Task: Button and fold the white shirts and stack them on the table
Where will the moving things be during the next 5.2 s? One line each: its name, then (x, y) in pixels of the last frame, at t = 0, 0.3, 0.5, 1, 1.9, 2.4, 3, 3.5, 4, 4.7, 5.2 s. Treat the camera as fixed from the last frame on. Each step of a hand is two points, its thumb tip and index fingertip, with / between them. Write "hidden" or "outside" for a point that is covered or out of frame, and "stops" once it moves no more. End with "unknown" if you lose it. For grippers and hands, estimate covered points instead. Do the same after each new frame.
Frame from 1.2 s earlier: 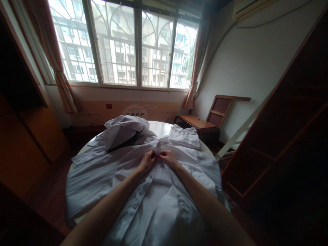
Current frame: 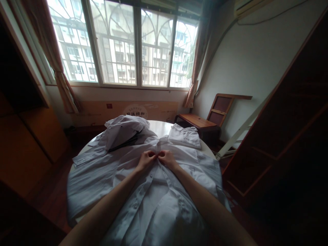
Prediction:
white button-up shirt: (158, 176) (157, 176) (157, 176) (157, 177) (157, 177) (158, 177) (158, 177) (157, 179) (160, 172) (157, 169) (159, 163)
left hand: (157, 155)/(157, 157) (156, 156)/(156, 157) (156, 156)/(155, 158) (157, 156)/(156, 158) (157, 156)/(155, 157) (158, 157)/(156, 156) (158, 157)/(157, 157) (135, 153)/(132, 151) (128, 134)/(130, 134) (153, 164)/(146, 161) (176, 192)/(181, 186)
right hand: (158, 157)/(157, 157) (158, 157)/(156, 157) (158, 157)/(156, 157) (159, 157)/(158, 156) (158, 155)/(157, 156) (158, 156)/(158, 156) (159, 156)/(159, 156) (179, 151)/(183, 147) (192, 133)/(193, 129) (164, 161)/(170, 160) (176, 144)/(179, 146)

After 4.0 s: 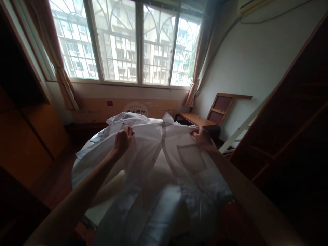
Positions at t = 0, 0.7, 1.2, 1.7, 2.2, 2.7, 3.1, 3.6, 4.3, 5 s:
white button-up shirt: (161, 167) (159, 164) (161, 158) (161, 157) (160, 155) stops
left hand: (131, 130)/(132, 130) (155, 159)/(149, 156) (178, 185)/(182, 180) (159, 160)/(157, 154) (158, 155)/(156, 155) (163, 149)/(163, 151) (158, 149)/(159, 148) (156, 149)/(158, 149) (159, 151)/(161, 149) (161, 150)/(161, 148)
right hand: (193, 130)/(195, 127) (166, 157)/(171, 156) (178, 141)/(181, 143) (169, 138)/(172, 140) (165, 156)/(168, 158) (160, 145)/(162, 148) (161, 141)/(162, 145) (164, 149)/(162, 150) (165, 149)/(165, 150) (162, 147)/(162, 145)

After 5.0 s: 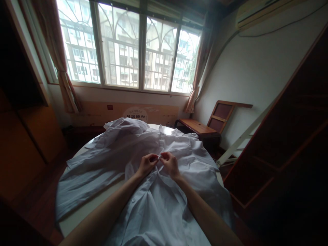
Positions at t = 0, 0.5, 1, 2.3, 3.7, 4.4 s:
left hand: (158, 161)/(159, 158) (158, 160)/(158, 160) (158, 161)/(158, 161) (159, 161)/(156, 159) (157, 163)/(161, 161) (157, 163)/(158, 165)
right hand: (160, 157)/(160, 155) (159, 160)/(160, 155) (160, 158)/(161, 155) (159, 159)/(160, 156) (160, 163)/(162, 162) (159, 163)/(162, 161)

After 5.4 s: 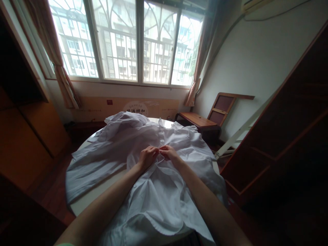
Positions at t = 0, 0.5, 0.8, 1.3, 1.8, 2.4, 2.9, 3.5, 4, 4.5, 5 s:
left hand: (158, 152)/(158, 154) (158, 152)/(158, 155) (157, 151)/(158, 152) (157, 151)/(159, 150) (158, 146)/(159, 143) (173, 200)/(184, 190) (148, 165)/(150, 165) (138, 165)/(139, 156) (144, 154)/(149, 149) (149, 189)/(157, 185) (160, 158)/(155, 162)
right hand: (159, 151)/(160, 150) (159, 151)/(160, 149) (159, 150)/(158, 150) (158, 151)/(158, 151) (163, 136)/(164, 135) (166, 129)/(166, 128) (167, 132)/(169, 131) (170, 163)/(172, 159) (172, 175)/(173, 166) (189, 168)/(188, 163) (164, 171)/(165, 179)

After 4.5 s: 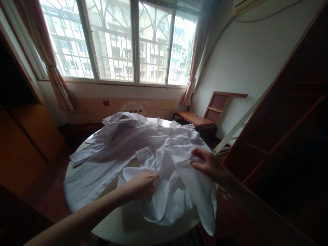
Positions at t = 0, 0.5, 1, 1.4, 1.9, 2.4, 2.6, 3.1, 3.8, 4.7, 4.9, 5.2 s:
left hand: (152, 187)/(159, 183) (162, 156)/(156, 160) (159, 154)/(158, 156) (159, 153)/(158, 155) (162, 157)/(158, 160) (161, 155)/(159, 157) (161, 155)/(158, 157) (162, 156)/(159, 158) stops
right hand: (191, 164)/(189, 159) (166, 168)/(168, 176) (159, 159)/(161, 158) (162, 161)/(161, 158) (167, 153)/(166, 155) (164, 154)/(163, 155) (163, 155)/(164, 157) (162, 154)/(161, 155) (162, 155)/(161, 155) (162, 156)/(162, 157) stops

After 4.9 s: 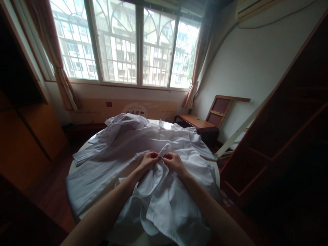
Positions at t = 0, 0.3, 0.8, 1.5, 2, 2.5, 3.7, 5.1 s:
left hand: (163, 160)/(161, 159) (163, 160)/(161, 160) (161, 153)/(160, 153) (158, 158)/(160, 157) (158, 162)/(160, 162) (158, 162)/(160, 163) stops
right hand: (163, 159)/(162, 159) (163, 160)/(162, 160) (165, 158)/(164, 158) (166, 158)/(164, 158) (162, 166)/(163, 163) (164, 163)/(162, 163) (163, 158)/(162, 159) (165, 160)/(162, 160)

